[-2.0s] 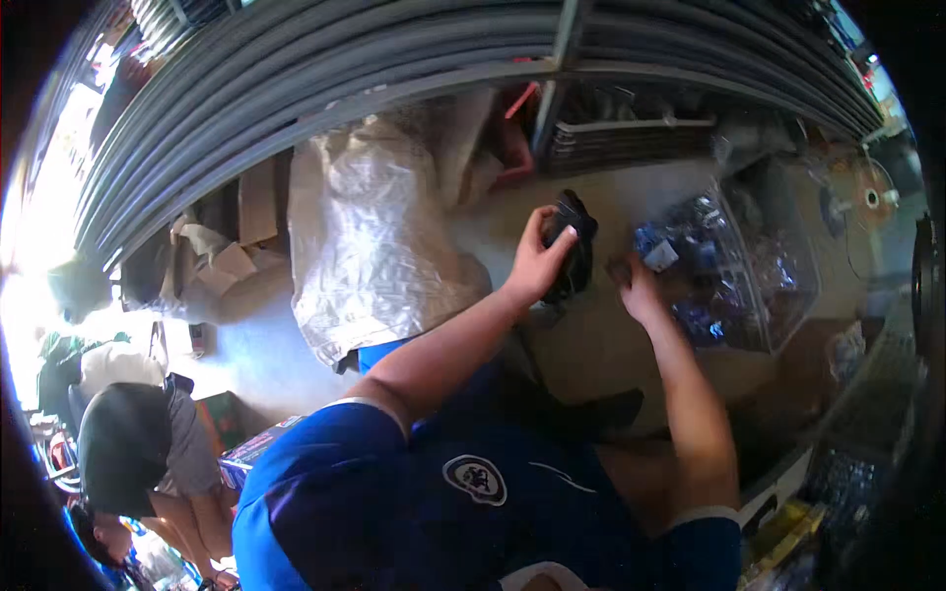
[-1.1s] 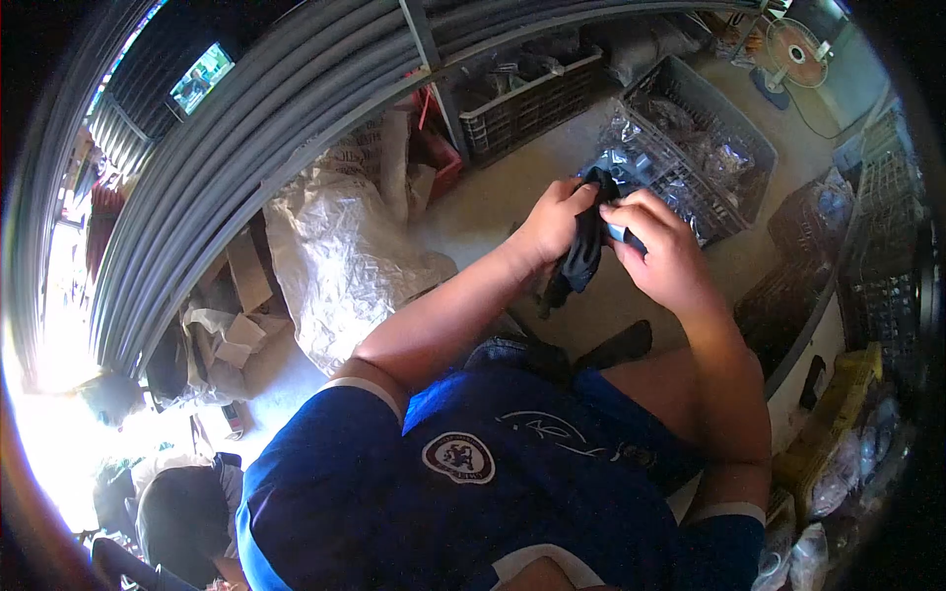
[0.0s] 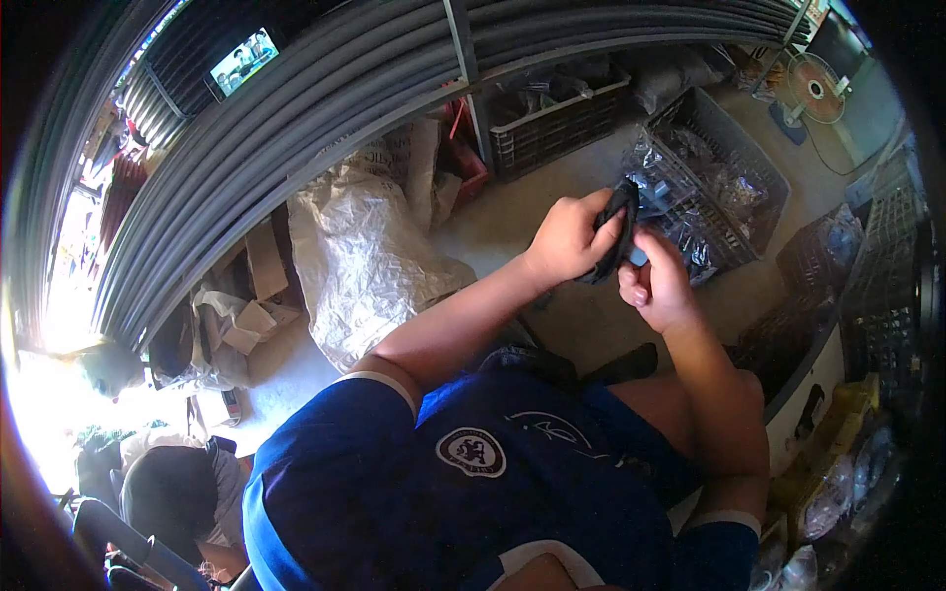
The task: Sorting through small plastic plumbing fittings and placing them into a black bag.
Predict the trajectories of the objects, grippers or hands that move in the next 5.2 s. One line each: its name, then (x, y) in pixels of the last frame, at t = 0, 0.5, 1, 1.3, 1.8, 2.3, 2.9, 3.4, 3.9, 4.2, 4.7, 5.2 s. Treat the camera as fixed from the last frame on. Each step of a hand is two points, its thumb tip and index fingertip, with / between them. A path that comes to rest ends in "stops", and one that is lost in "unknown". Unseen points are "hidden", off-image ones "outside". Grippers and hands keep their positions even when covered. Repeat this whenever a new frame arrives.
black cloth: (616, 229) (596, 250) (603, 232) (597, 247) (605, 233) (645, 220) (638, 200) (621, 216) (611, 232) (608, 239) (621, 261) (605, 270)
grey plastic pipe fitting: (636, 256) (630, 246) (622, 255) (628, 248) (661, 218) (660, 228) (658, 243) (653, 251) (633, 242) hidden hidden hidden
left hand: (619, 216)/(613, 215) (609, 199)/(617, 220) (610, 209)/(603, 215) (615, 207)/(617, 222) (596, 181)/(621, 186) (601, 249)/(652, 208) (612, 231)/(645, 193) (616, 194)/(616, 170) (612, 193)/(618, 204) (610, 194)/(620, 207) (642, 243)/(647, 250) (617, 245)/(628, 250)
right hand: (637, 232)/(636, 242) (628, 254)/(627, 227) (618, 242)/(622, 252) (621, 260)/(628, 239) (654, 244)/(662, 196) (656, 237)/(668, 208) (662, 258)/(670, 219) (633, 261)/(644, 236) (629, 254)/(639, 233) (622, 252)/(633, 235) (656, 233)/(662, 225) (633, 290)/(623, 225)

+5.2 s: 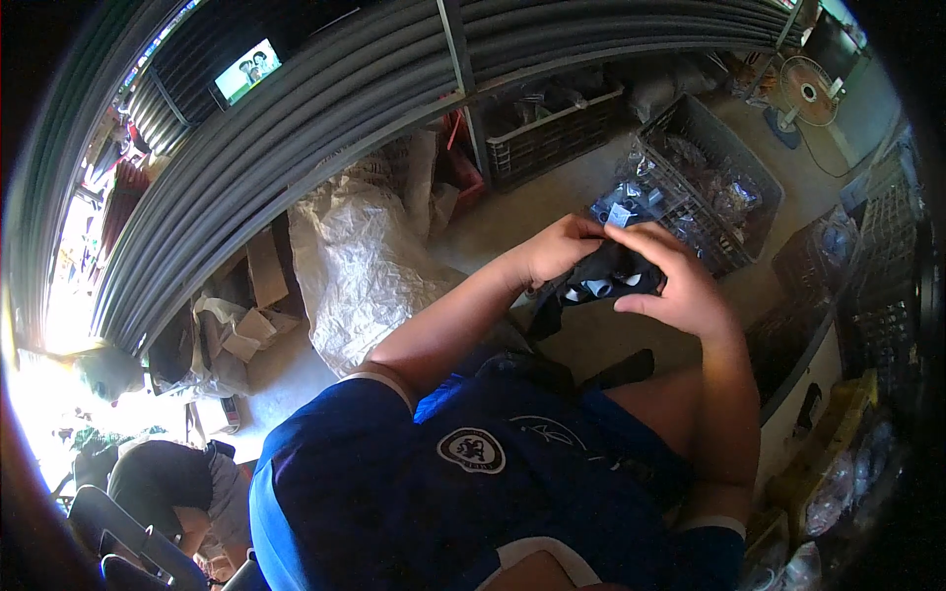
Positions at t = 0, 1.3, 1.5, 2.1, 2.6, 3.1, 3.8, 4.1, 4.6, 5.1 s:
black cloth: (599, 275) (603, 243) (628, 213) (608, 275) (631, 235) (628, 251) (642, 249) (630, 260) (502, 357) (478, 373)
grey plastic pipe fitting: hidden (609, 253) (609, 263) (609, 285) (621, 282) (634, 279) (637, 278) (639, 277) (682, 227) hidden
left hand: (610, 250)/(620, 255) (597, 204)/(608, 217) (599, 196)/(604, 198) (587, 242)/(596, 256) (596, 225)/(590, 225) (621, 222)/(620, 223) (612, 234)/(609, 233) (607, 234)/(618, 242) (502, 341)/(509, 335) (440, 367)/(456, 355)
right hand: (626, 293)/(614, 230) (616, 259)/(618, 240) (630, 240)/(634, 235) (605, 295)/(606, 277) (618, 263)/(614, 256) (632, 264)/(639, 243) (631, 279)/(635, 291) (626, 278)/(630, 266) (690, 232)/(690, 219) (700, 221)/(703, 208)

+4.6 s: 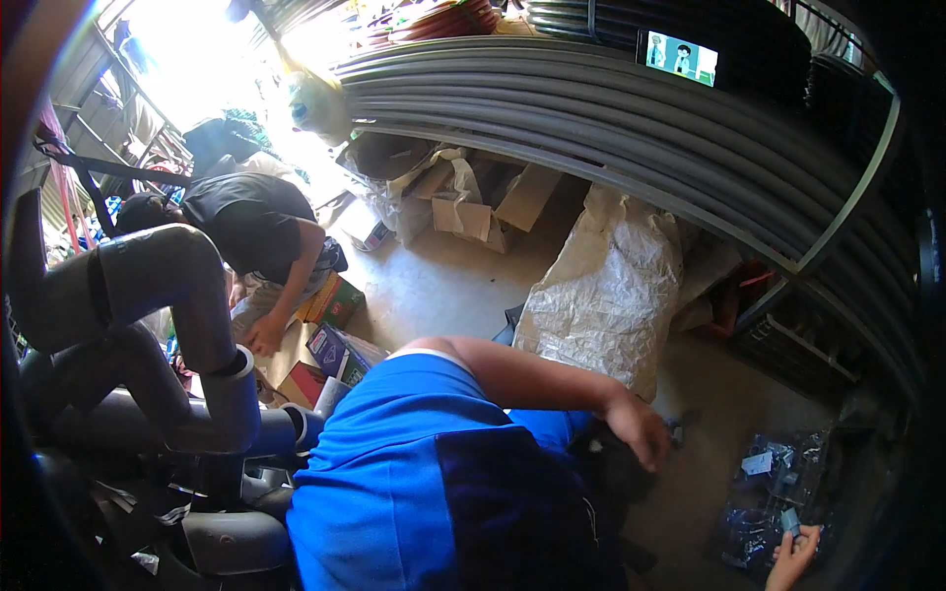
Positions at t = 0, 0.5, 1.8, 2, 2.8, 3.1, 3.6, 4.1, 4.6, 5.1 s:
black cloth: (615, 465) (592, 457) (612, 498) (612, 498) (612, 498) (612, 498) (714, 328) (780, 482) (762, 483) (778, 494)
grey plastic pipe fitting: hidden hidden (687, 444) (687, 444) (687, 444) (686, 436) (810, 435) (765, 546) (775, 550) (760, 552)
white woven sack: (609, 295) (609, 295) (619, 304) (672, 308) (668, 327) (682, 316) (648, 318) stops
left hand: (649, 471)/(651, 468) (599, 440)/(605, 436) (533, 305)/(537, 292) (642, 295)/(650, 250) (632, 271)/(641, 233) (636, 266)/(639, 227) (732, 330)/(788, 274) (793, 454)/(844, 450) (774, 474)/(793, 419) (789, 478)/(794, 486)
right hand: (789, 534)/(799, 526) (798, 531)/(807, 525) (772, 550)/(776, 551) (771, 548)/(774, 549) (673, 450)/(681, 432) (658, 437)/(668, 430) (782, 447)/(795, 425) (757, 537)/(789, 513) (755, 550)/(783, 530) (745, 543)/(766, 530)

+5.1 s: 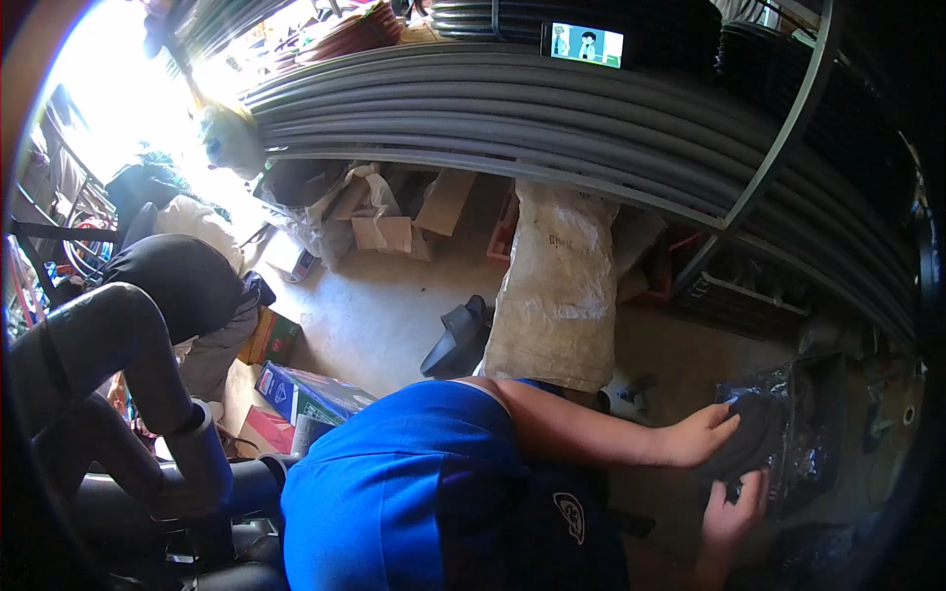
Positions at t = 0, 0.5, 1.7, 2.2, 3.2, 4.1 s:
black cloth: (746, 433) (728, 432) (716, 426) (726, 421) (689, 385) (674, 418)
grey plastic pipe fitting: (735, 489) (746, 477) (753, 478) (766, 472) (791, 450) hidden
left hand: (744, 416)/(754, 422) (726, 420)/(732, 422) (760, 419)/(746, 428) (771, 413)/(750, 423) (714, 331)/(747, 366) (727, 413)/(734, 418)
right hand: (721, 484)/(738, 468) (732, 481)/(746, 469) (745, 457)/(742, 463) (731, 463)/(739, 461) (780, 458)/(786, 436) (718, 466)/(732, 448)

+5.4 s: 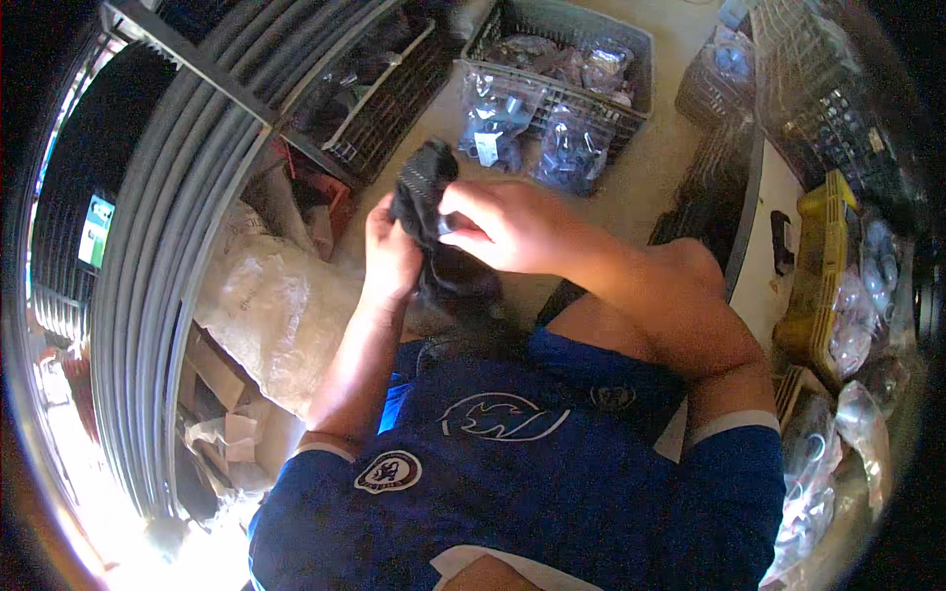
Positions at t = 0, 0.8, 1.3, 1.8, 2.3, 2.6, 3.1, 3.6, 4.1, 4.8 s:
black cloth: (432, 222) (456, 229) (422, 270) (414, 282) (392, 219) (491, 200) (453, 189) (443, 191) (452, 206) (453, 223)
grey plastic pipe fitting: (448, 225) (497, 212) (604, 127) hidden hidden hidden hidden hidden hidden hidden
grey plastic pipe fitting: hidden hidden hidden hidden (480, 186) (479, 185) (477, 182) (468, 188) (459, 194) (458, 201)
left hand: (418, 198)/(429, 187) (448, 216)/(455, 212) (412, 268)/(421, 257) (396, 276)/(399, 255) (391, 224)/(404, 207) (480, 186)/(478, 166) (434, 160)/(451, 154) (458, 206)/(445, 173) (436, 167)/(445, 159) (431, 166)/(447, 173)
right hand: (451, 239)/(452, 213) (518, 215)/(521, 199) (611, 127)/(607, 113) (458, 286)/(458, 270) (483, 201)/(477, 179) (497, 204)/(481, 167) (483, 191)/(468, 165) (474, 189)/(470, 183) (460, 202)/(461, 178) (462, 210)/(466, 191)

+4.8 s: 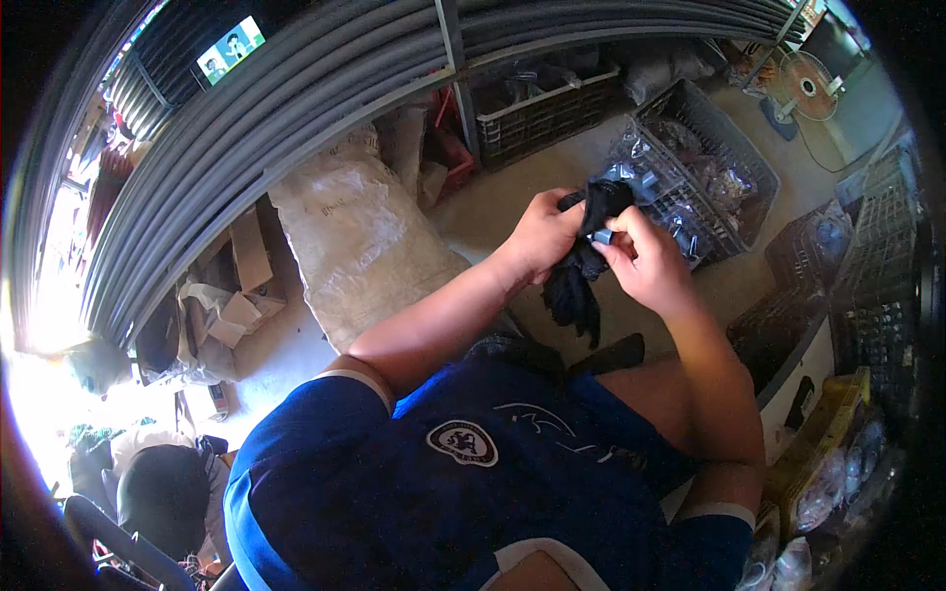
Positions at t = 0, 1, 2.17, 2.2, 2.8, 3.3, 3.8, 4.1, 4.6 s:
black cloth: (585, 251) (604, 222) (601, 235) (603, 234) (569, 269) (570, 213) (544, 247) (533, 247) (465, 244)
grey plastic pipe fitting: (603, 236) (619, 223) (628, 234) (628, 235) (588, 250) (585, 243) (561, 267) (664, 209) hidden
left hand: (598, 196)/(600, 209) (597, 182)/(616, 203) (596, 197)/(615, 205) (599, 200)/(614, 208) (573, 222)/(592, 235) (562, 215)/(566, 208) (539, 239)/(541, 237) (527, 234)/(540, 227) (446, 233)/(455, 225)
right hand: (601, 246)/(614, 233) (621, 241)/(632, 222) (626, 249)/(619, 211) (623, 251)/(621, 213) (599, 268)/(590, 243) (588, 236)/(594, 251) (563, 255)/(563, 268) (659, 210)/(670, 208) (706, 220)/(715, 219)

